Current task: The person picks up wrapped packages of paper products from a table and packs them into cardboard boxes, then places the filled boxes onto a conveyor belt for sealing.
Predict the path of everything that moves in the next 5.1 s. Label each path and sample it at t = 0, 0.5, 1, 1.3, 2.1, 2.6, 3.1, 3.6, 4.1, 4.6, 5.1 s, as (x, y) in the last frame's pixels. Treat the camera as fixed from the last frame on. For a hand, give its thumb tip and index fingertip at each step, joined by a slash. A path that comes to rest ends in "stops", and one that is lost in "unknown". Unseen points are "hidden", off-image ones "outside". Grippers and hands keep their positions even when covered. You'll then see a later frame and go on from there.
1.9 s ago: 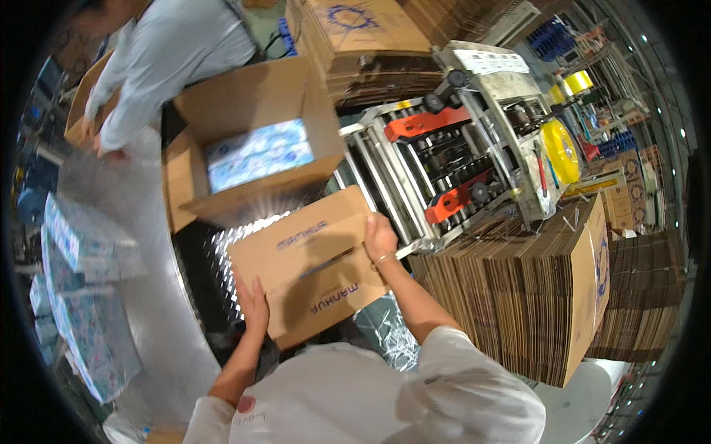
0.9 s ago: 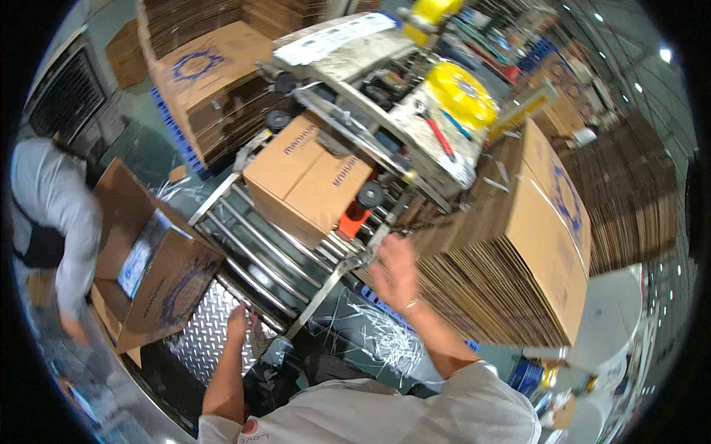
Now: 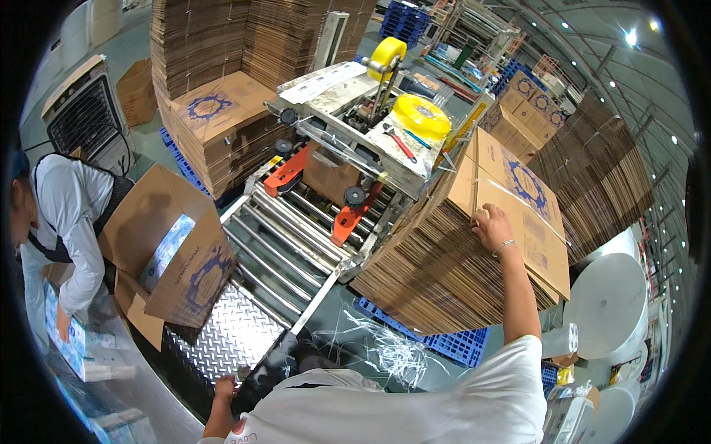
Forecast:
brown cardboard box: (520, 211) (547, 185) (401, 130) (238, 299) (195, 371) (250, 334) (223, 305) (241, 307) (226, 312) (205, 298) (194, 347)
left hand: (232, 376)/(233, 376) (233, 341)/(234, 344) (198, 278)/(144, 239) (161, 368)/(141, 366) (156, 382)/(121, 384) (229, 397)/(193, 347) (201, 368)/(170, 330) (263, 345)/(245, 316) (183, 299)/(162, 291) (153, 319)/(166, 315) (184, 350)/(162, 322)
right hand: (476, 228)/(476, 217) (570, 187)/(570, 178) unknown

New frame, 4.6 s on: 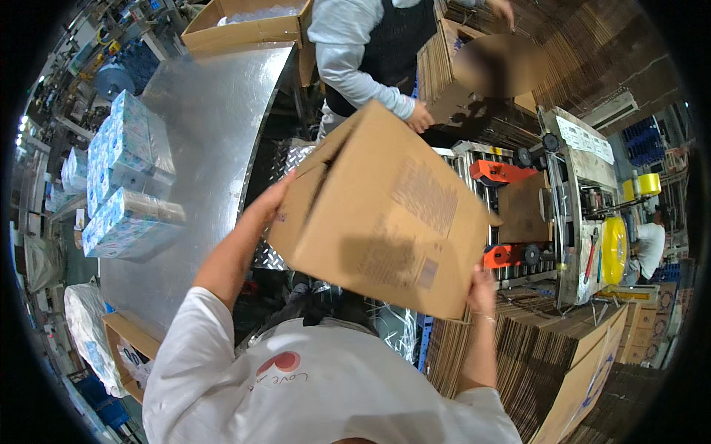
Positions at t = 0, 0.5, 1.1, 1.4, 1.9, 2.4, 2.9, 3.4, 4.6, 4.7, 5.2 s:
brown cardboard box: (378, 211) (363, 252) (342, 233) (356, 214) (334, 247) stops
three blue floral tissue packs: (128, 189) (128, 189) (128, 189) (115, 188) (131, 170) (153, 223) (183, 246) (145, 200) (359, 259) (358, 256) (327, 250)
left hand: (295, 164)/(309, 171) (301, 219)/(312, 183) (256, 208)/(255, 199) (117, 191)/(108, 189) (118, 165)/(113, 175) (126, 240)/(119, 244) (157, 272)/(165, 262) (155, 273)/(156, 249) (348, 239)/(345, 224) (338, 246)/(337, 236) (319, 225)/(316, 215)
right hand: (475, 269)/(473, 265) (407, 241)/(426, 214) (425, 226)/(426, 215) (398, 164)/(404, 138) (138, 149)/(145, 140) (180, 174)/(192, 164) (200, 209)/(206, 203) (203, 175)/(207, 154) (364, 240)/(370, 226) (373, 247)/(375, 228) (362, 250)/(362, 239)

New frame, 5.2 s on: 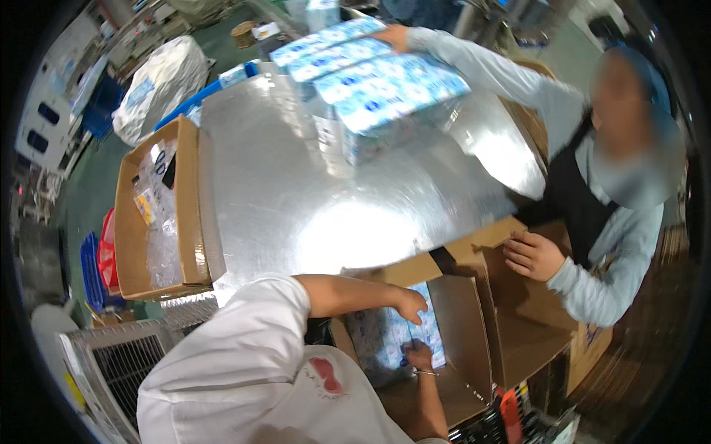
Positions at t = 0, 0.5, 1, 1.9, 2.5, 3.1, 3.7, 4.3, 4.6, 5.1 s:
three blue floral tissue packs: (394, 333) (370, 310) (370, 310) (370, 310) (370, 310) hidden hidden hidden hidden hidden
blue floral tissue pack: (324, 44) (324, 44) (331, 74) (465, 271) (391, 372) stops
pair of blue floral tissue packs: hidden (293, 10) (293, 10) (293, 10) (293, 10) (360, 38) (245, 132) (330, 192) (438, 313) (442, 353)
small clear plastic bag: hidden hidden (194, 226) (277, 176) hidden hidden hidden hidden hidden hidden
left hand: (417, 321)/(420, 308) (186, 209)/(182, 210) (195, 221)/(196, 224) (270, 162)/(278, 156) (406, 166)/(407, 152) (382, 99)/(385, 81) (297, 207)/(305, 180) (268, 98)/(288, 112) (440, 251)/(447, 228) (435, 268)/(429, 259)
right hand: (400, 349)/(409, 340) (326, 194)/(333, 187) (346, 79)/(342, 47) (452, 342)/(502, 297) (391, 283)/(404, 268) (397, 80)/(421, 62) (381, 177)/(411, 143) (390, 226)/(405, 220) (448, 382)/(449, 369) (411, 381)/(454, 374)

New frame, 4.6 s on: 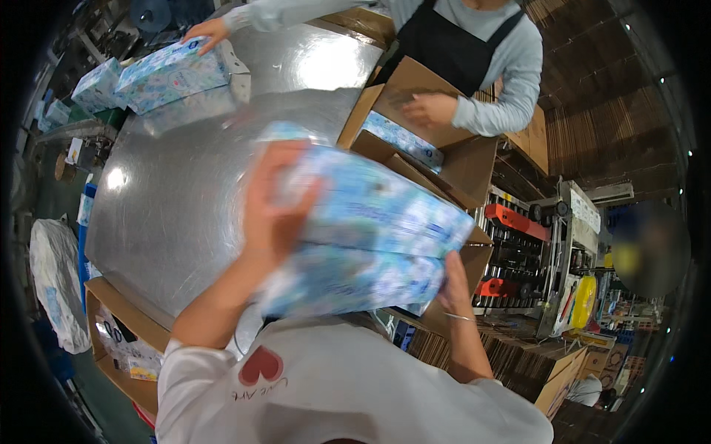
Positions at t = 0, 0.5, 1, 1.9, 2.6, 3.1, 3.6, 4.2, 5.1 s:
brown cardboard box: (450, 272) (401, 253) (405, 254) (407, 239) (406, 249) (406, 249) (406, 249) (406, 249) (424, 251)
pair of blue floral tissue packs: (361, 233) (414, 238) (425, 240) stops
left hand: (322, 184)/(311, 162) (349, 185)/(339, 182) (330, 206)/(327, 209) (338, 205)/(333, 205) (403, 253)/(411, 229) (426, 256)/(402, 233) (403, 241)/(402, 242) (402, 252)/(396, 247) (386, 260)/(391, 211)
right hand: (445, 253)/(436, 243) (424, 274)/(447, 240) (502, 272)/(513, 268) (397, 263)/(402, 263) (455, 284)/(464, 293) (432, 280)/(431, 277) (458, 279)/(457, 278) (493, 279)/(491, 278) (471, 223)/(485, 214)

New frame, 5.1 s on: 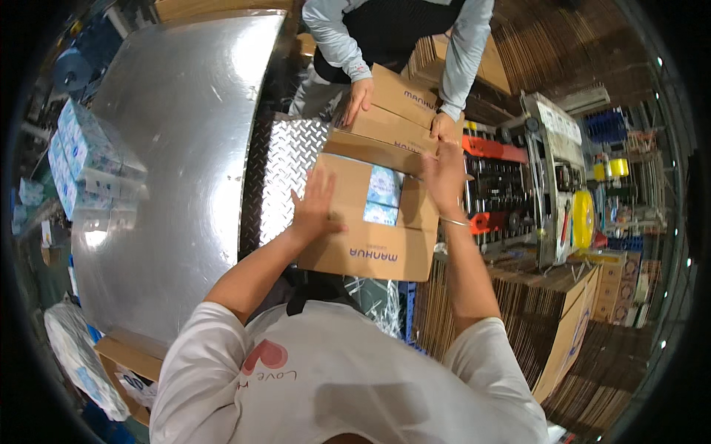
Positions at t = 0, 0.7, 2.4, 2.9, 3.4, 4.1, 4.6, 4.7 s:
brown cardboard box: (372, 211) (386, 226) (507, 172) (534, 191) (534, 191) hidden hidden hidden
brown cardboard box: (567, 331) (567, 331) (567, 331) (567, 331) (587, 344) (604, 247) (367, 243) (362, 244)
left hand: (342, 231)/(329, 178) (321, 198)/(315, 183) (432, 153)/(419, 149) (314, 230)/(310, 225) (336, 197)/(334, 197) (399, 152)/(386, 116) (315, 131)/(300, 123) (283, 123)/(278, 97)
right hand: (420, 164)/(433, 150) (419, 217)/(435, 213) (482, 163)/(488, 156) (543, 286)/(554, 277) (585, 357)/(591, 353) unknown

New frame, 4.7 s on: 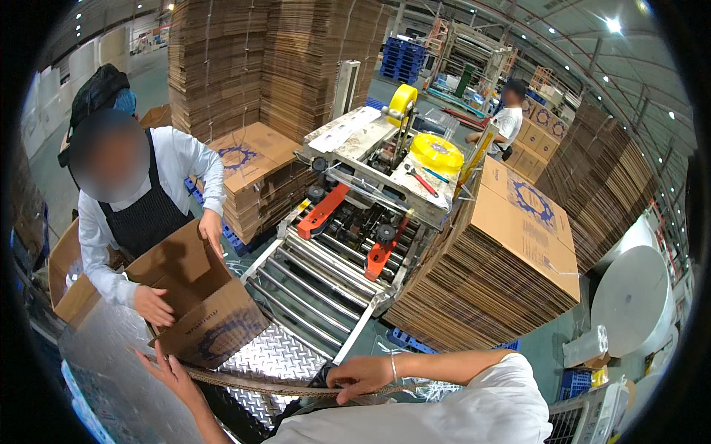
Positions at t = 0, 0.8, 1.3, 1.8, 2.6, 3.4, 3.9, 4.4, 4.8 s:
brown cardboard box: (267, 384) (281, 364) (289, 363) (262, 377) (282, 344) (264, 372) (228, 420) stops
left hand: (168, 357)/(155, 344) (257, 404)/(236, 367) (251, 384)/(201, 351) (194, 379)/(173, 369) (255, 380)/(227, 361) (227, 441)/(216, 433) (144, 439)/(116, 418) outside/(159, 441) outside
right hand: (341, 399)/(338, 386) (312, 357)/(312, 329) (271, 348)/(264, 328) (342, 294)/(346, 302) (298, 383)/(286, 365) (319, 354)/(314, 340) (180, 404)/(164, 394) (114, 427)/(96, 406) (130, 402)/(122, 387)

